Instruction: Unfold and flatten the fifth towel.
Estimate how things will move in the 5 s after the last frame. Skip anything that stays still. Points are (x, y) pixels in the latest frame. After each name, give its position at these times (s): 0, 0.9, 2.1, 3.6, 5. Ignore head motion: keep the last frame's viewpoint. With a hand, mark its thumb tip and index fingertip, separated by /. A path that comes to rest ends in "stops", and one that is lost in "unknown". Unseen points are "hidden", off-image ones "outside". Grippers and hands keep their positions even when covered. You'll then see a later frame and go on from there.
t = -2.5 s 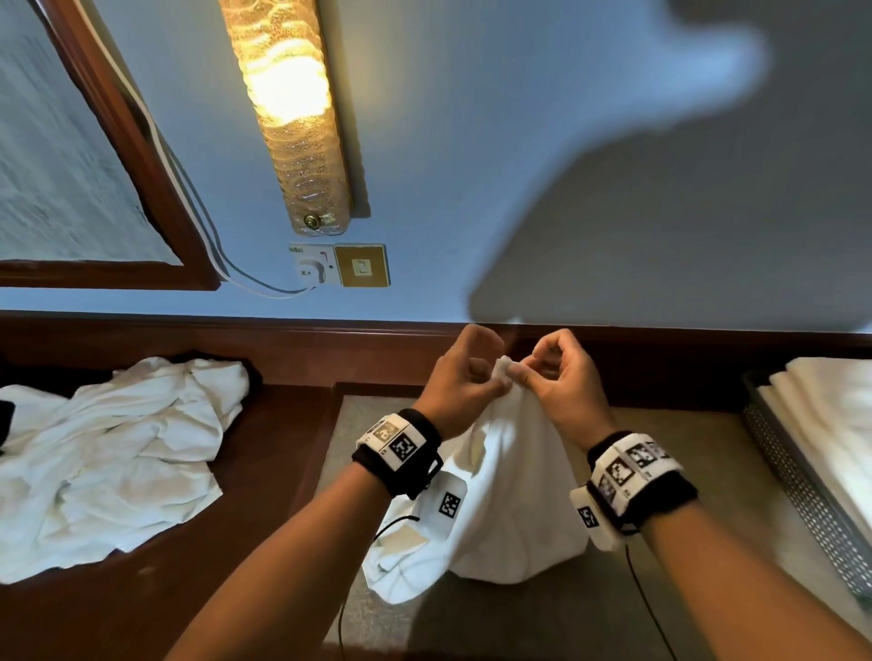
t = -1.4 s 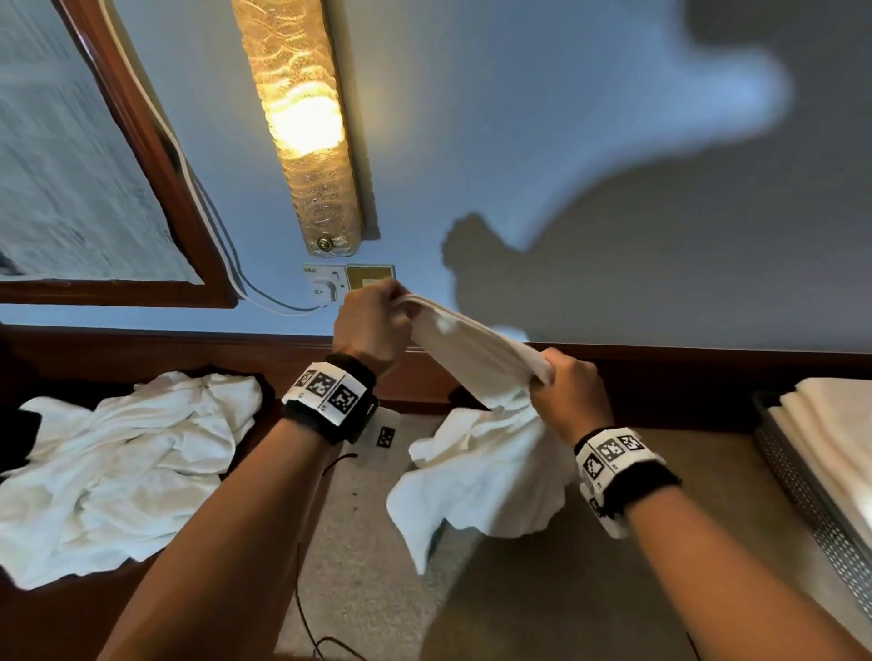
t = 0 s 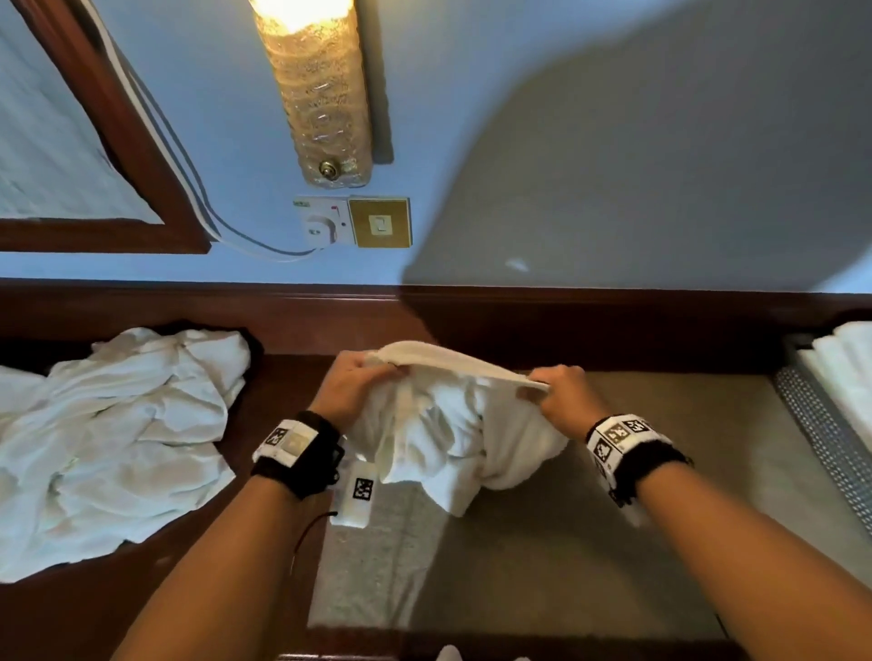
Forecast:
white towel: (452, 420) (416, 438) (413, 435) (428, 453) (447, 464)
left hand: (405, 372)/(402, 378) (375, 393)/(374, 411) (335, 392)/(335, 416) (398, 411)/(395, 407) (447, 428)/(421, 416)
right hand: (526, 396)/(523, 400) (431, 394)/(425, 395) (475, 392)/(472, 393) (488, 406)/(498, 410) (460, 418)/(455, 413)

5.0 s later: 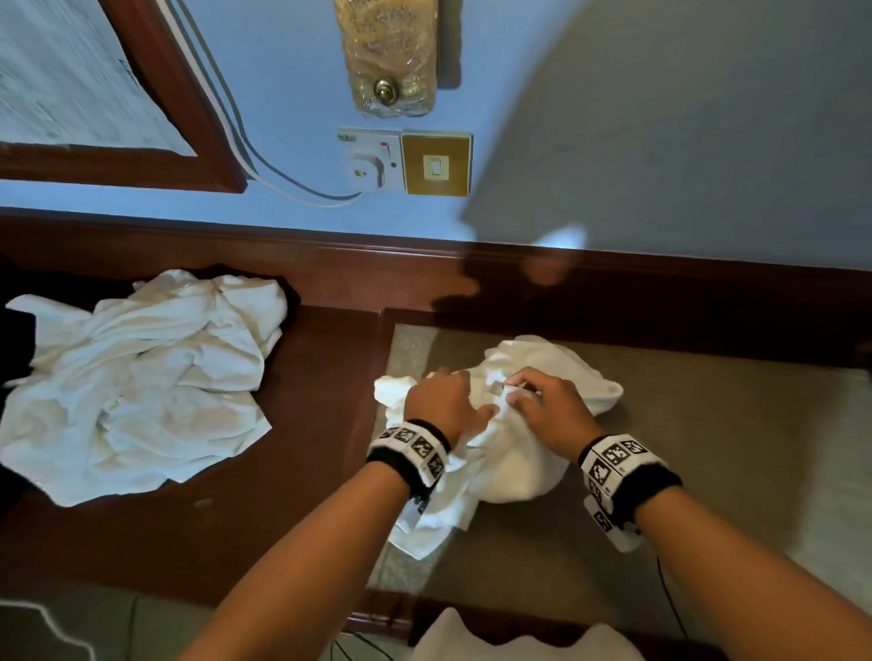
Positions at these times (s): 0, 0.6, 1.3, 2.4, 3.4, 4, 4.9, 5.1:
white towel: (493, 443) (491, 432) (463, 444) (455, 429) (453, 467) (499, 422) hidden hidden
left hand: (495, 404)/(466, 388) (476, 398)/(480, 395) (408, 372)/(406, 389) (320, 475)/(323, 483) (449, 356)/(460, 369) (329, 258)/(331, 251) outside unknown
right hand: (511, 395)/(506, 389) (502, 399)/(499, 395) (523, 372)/(523, 365) (373, 523)/(383, 520) (450, 355)/(459, 347) (695, 287)/(695, 296) unknown

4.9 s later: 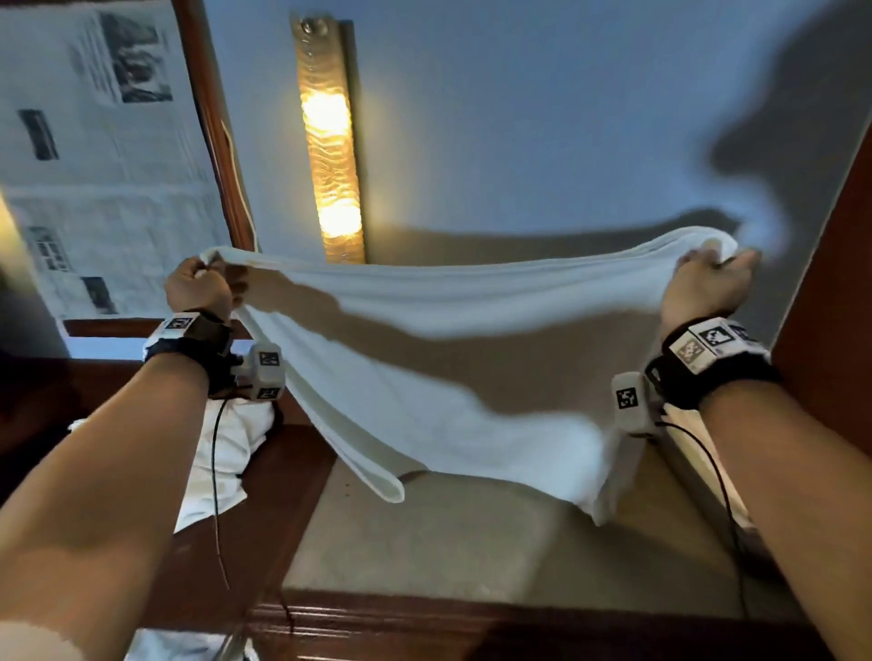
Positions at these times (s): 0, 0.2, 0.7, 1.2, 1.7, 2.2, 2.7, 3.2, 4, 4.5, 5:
white towel: (470, 365) (488, 391) (474, 437) (456, 451) (462, 479) (462, 479) (462, 479) (462, 479) (481, 509) (500, 508) (497, 515)
left hand: (206, 263)/(217, 266) (199, 228)/(212, 238) (301, 347)/(306, 344) (353, 406)/(355, 410) (433, 452)/(426, 435) (499, 485)/(486, 471) (502, 482)/(489, 464) (504, 477)/(492, 459) (662, 656)/outside outside outside/(684, 656)
right hand: (722, 253)/(719, 252) (761, 226)/(756, 228) (628, 333)/(631, 339) (569, 405)/(575, 407) (489, 456)/(493, 440) (506, 455)/(510, 440) (534, 458)/(538, 441) (589, 507)/(597, 489) outside outside outside

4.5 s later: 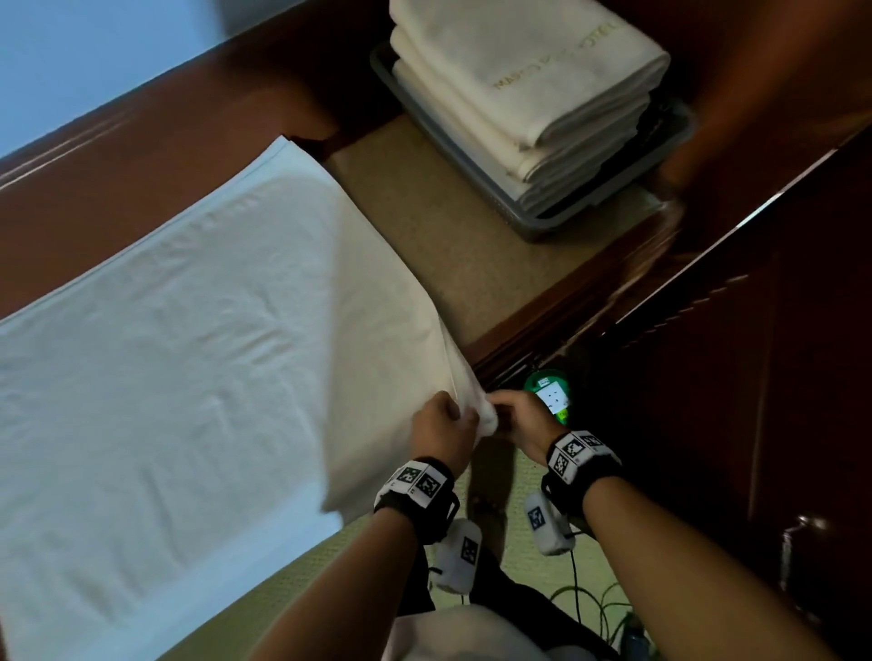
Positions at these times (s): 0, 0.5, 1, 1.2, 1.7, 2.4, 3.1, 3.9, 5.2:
left hand: (475, 408)/(459, 424) (495, 399)/(486, 399) (378, 380)/(354, 349) (375, 383)/(347, 346) (367, 380)/(346, 344) (77, 598)/(31, 588) (49, 594)/(4, 585) (66, 472)/(34, 448) (76, 361)/(46, 342)
right hand: (485, 402)/(473, 404) (507, 403)/(505, 394) (481, 368)/(505, 373) (456, 355)/(460, 328) (389, 373)/(377, 333) (167, 516)/(174, 461) (140, 522)/(150, 468) (132, 420)/(117, 387) (91, 363)/(81, 322)

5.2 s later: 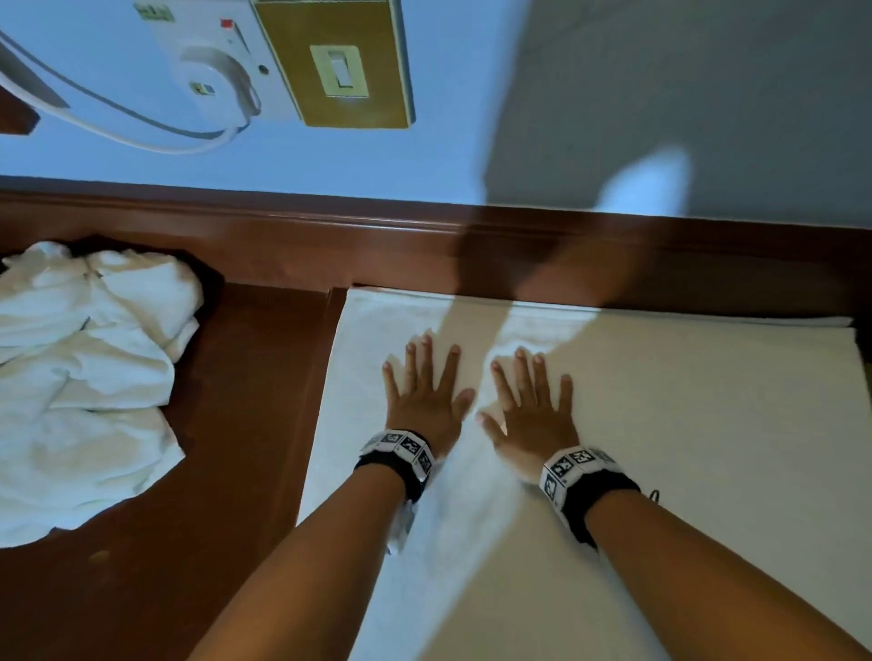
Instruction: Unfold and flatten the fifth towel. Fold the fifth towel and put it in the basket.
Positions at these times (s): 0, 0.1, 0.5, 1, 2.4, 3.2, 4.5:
white towel: (613, 484) (613, 484) (613, 484) (613, 484) (613, 484) (618, 650) (660, 542)
left hand: (469, 391)/(451, 347) (477, 395)/(452, 346) (485, 400)/(455, 346) (632, 460)/(597, 401) outside outside (453, 436)/(443, 443)
right hand: (484, 409)/(499, 359) (504, 404)/(514, 354) (685, 373)/(734, 362) (678, 387)/(706, 349) outside outside (826, 470)/(820, 464)

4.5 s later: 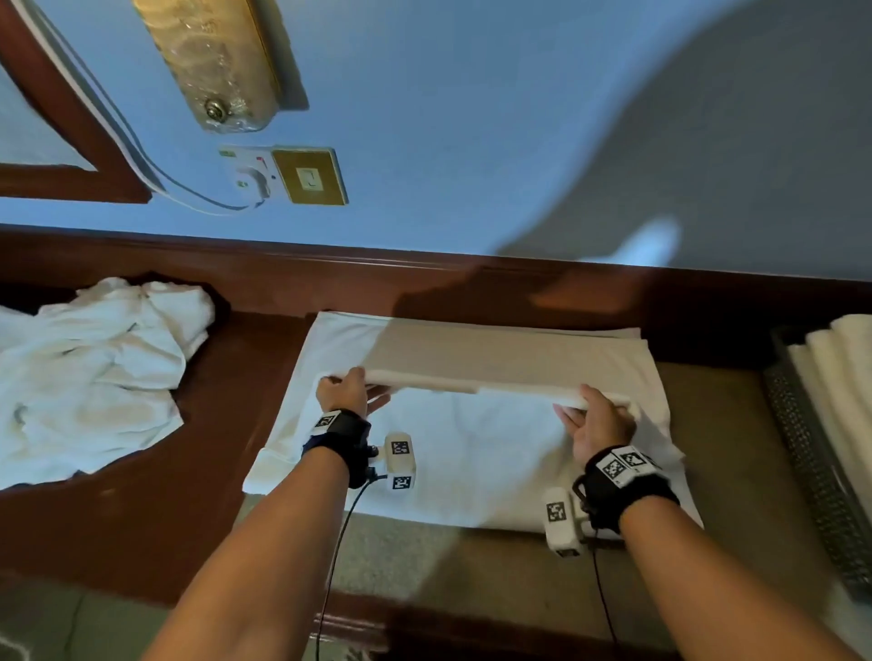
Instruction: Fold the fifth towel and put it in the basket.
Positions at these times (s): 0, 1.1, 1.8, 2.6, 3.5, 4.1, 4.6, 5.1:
white towel: (474, 423) (476, 407) (475, 406) (473, 401) (473, 401) (473, 401) (456, 396) (453, 394)
left hand: (364, 373)/(357, 377) (470, 354)/(459, 337) (540, 396)/(517, 361) (540, 397)/(518, 362) (450, 431)/(444, 402) (349, 368)/(364, 344) (330, 325)/(328, 319) (348, 403)/(353, 371)
right hand: (579, 389)/(590, 396) (554, 355)/(548, 344) (641, 343)/(637, 346) (590, 409)/(600, 382) (486, 436)/(502, 409) (378, 391)/(401, 366) stops

